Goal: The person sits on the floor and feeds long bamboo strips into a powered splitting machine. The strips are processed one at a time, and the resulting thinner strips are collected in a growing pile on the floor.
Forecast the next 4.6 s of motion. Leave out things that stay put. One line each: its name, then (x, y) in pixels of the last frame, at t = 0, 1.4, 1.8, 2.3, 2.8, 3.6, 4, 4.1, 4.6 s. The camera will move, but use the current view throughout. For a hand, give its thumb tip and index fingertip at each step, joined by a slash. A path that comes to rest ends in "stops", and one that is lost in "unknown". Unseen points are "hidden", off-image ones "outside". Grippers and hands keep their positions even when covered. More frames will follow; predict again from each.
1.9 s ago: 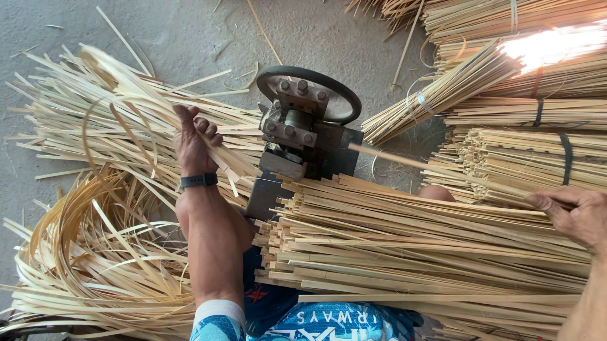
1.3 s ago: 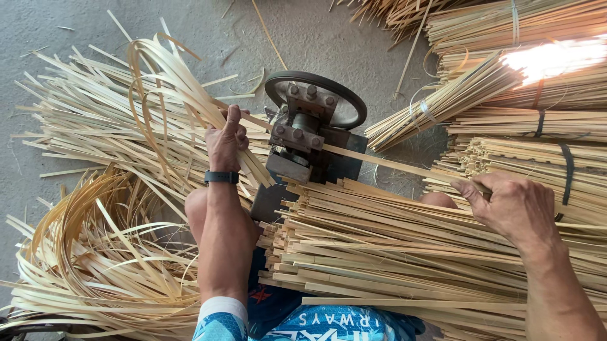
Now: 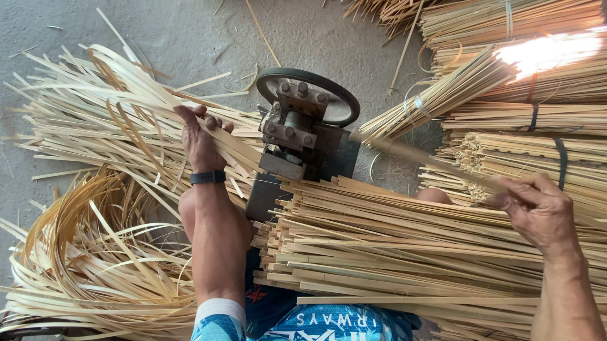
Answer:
bunch of thin split bamboo strips: (166, 102) (195, 101) (192, 94) (177, 101) (170, 103) (182, 101) (187, 98) (190, 101) (191, 96)
long flat bamboo strip: (493, 186) (326, 148) (188, 93) hidden hidden hidden hidden hidden hidden
long flat bamboo strip: hidden hidden hidden (480, 196) (488, 192) (473, 189) (422, 171) (381, 162) (184, 92)
left hand: (180, 108)/(205, 110) (225, 105)/(235, 109) (220, 102)/(230, 104) (199, 104)/(214, 107) (189, 108)/(209, 110) (208, 104)/(216, 108) (227, 109)/(226, 108) (225, 107)/(230, 110) (223, 104)/(233, 105)
right hand: (491, 200)/(492, 184) (458, 185)/(477, 188) (444, 216)/(449, 206) (492, 199)/(490, 198) (501, 198)/(509, 200) (480, 191)/(478, 192) (454, 181)/(463, 188) (455, 182)/(464, 189) (452, 236)/(453, 223)

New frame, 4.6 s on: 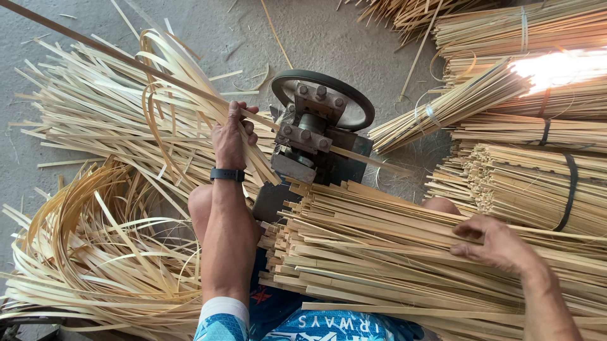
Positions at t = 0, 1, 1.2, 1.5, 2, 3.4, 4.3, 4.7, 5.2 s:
bunch of thin split bamboo strips: (201, 95) (198, 94) (200, 95) (200, 94) (198, 96) (177, 95) (199, 102) (199, 98) (190, 96)
long flat bamboo strip: hidden (436, 183) (388, 168) (258, 121) (156, 76) hidden hidden hidden hidden
long flat bamboo strip: hidden hidden hidden hidden hidden (478, 192) (271, 130) (178, 85) (136, 80)
left hand: (232, 104)/(242, 106) (234, 109)/(236, 111) (235, 106)/(244, 112) (234, 106)/(241, 109) (227, 105)/(236, 108) (199, 105)/(214, 101) (231, 105)/(240, 107) (230, 104)/(239, 106) (218, 104)/(227, 106)
right hand: (455, 245)/(456, 232) (451, 206)/(465, 191) (464, 203)/(485, 194) (474, 210)/(492, 208) (468, 250)/(469, 241) (486, 201)/(487, 196) (460, 200)/(475, 203) (450, 243)/(453, 236) (457, 245)/(456, 240)

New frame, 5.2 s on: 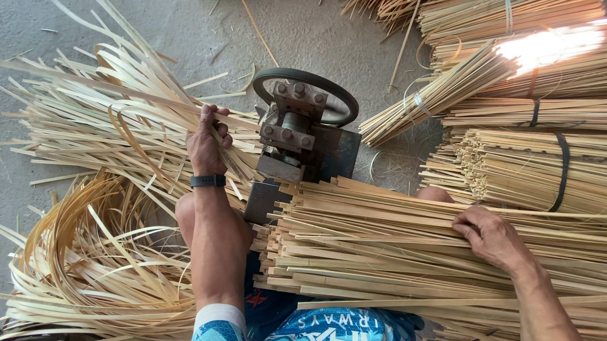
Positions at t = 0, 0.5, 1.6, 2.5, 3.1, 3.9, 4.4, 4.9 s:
bunch of thin split bamboo strips: (175, 101) (167, 104) (182, 105) (166, 105) (156, 118) (178, 106) (187, 103) (180, 101)
long flat bamboo strip: hidden hidden (393, 164) (114, 93) hidden hidden hidden hidden
long flat bamboo strip: hidden hidden hidden hidden (478, 194) (408, 168) (207, 109) (133, 94)
left hand: (205, 108)/(214, 109) (192, 108)/(204, 109) (212, 109)/(219, 109) (193, 105)/(203, 108) (166, 111)/(184, 110) (212, 109)/(214, 111) (212, 107)/(219, 109) (203, 108)/(211, 109)
right hand: (454, 234)/(453, 229) (456, 232)/(457, 230) (454, 185)/(475, 190) (455, 221)/(458, 209) (515, 200)/(517, 192) (448, 190)/(466, 186) (441, 220)/(445, 205) (443, 226)/(442, 221)

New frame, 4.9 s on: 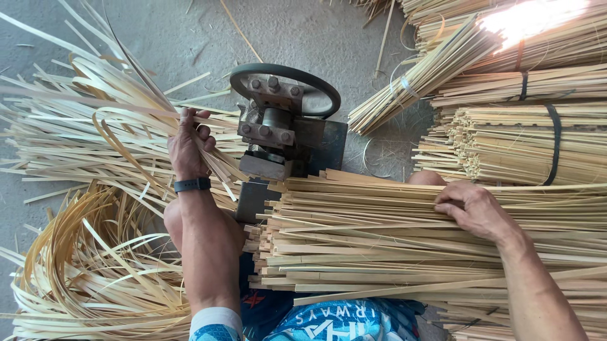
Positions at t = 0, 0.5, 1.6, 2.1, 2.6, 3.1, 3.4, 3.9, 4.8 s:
bunch of thin split bamboo strips: (159, 106) (138, 113) (141, 111) (158, 112) (162, 109) (157, 109) (130, 119) (146, 120) (149, 118)
long flat bamboo strip: hidden (468, 158) (454, 158) (413, 153) (236, 127) (92, 93) hidden hidden hidden
long flat bamboo strip: hidden (464, 164) (462, 198) (445, 190) (446, 192) (459, 177) (443, 164) (362, 148) (117, 98)
left hand: (184, 111)/(193, 111) (154, 116)/(172, 113) (173, 115)/(180, 116) (196, 115)/(191, 111) (198, 111)/(207, 113) (188, 112)/(197, 114) (155, 121)/(173, 117) (182, 114)/(178, 112) (175, 109)/(184, 110)
right hand: (437, 210)/(436, 205) (478, 173)/(477, 160) (461, 168)/(468, 156) (416, 170)/(429, 154) (428, 168)/(441, 162) (450, 182)/(448, 176) (418, 168)/(418, 157) (400, 171)/(420, 162) (451, 193)/(447, 192)

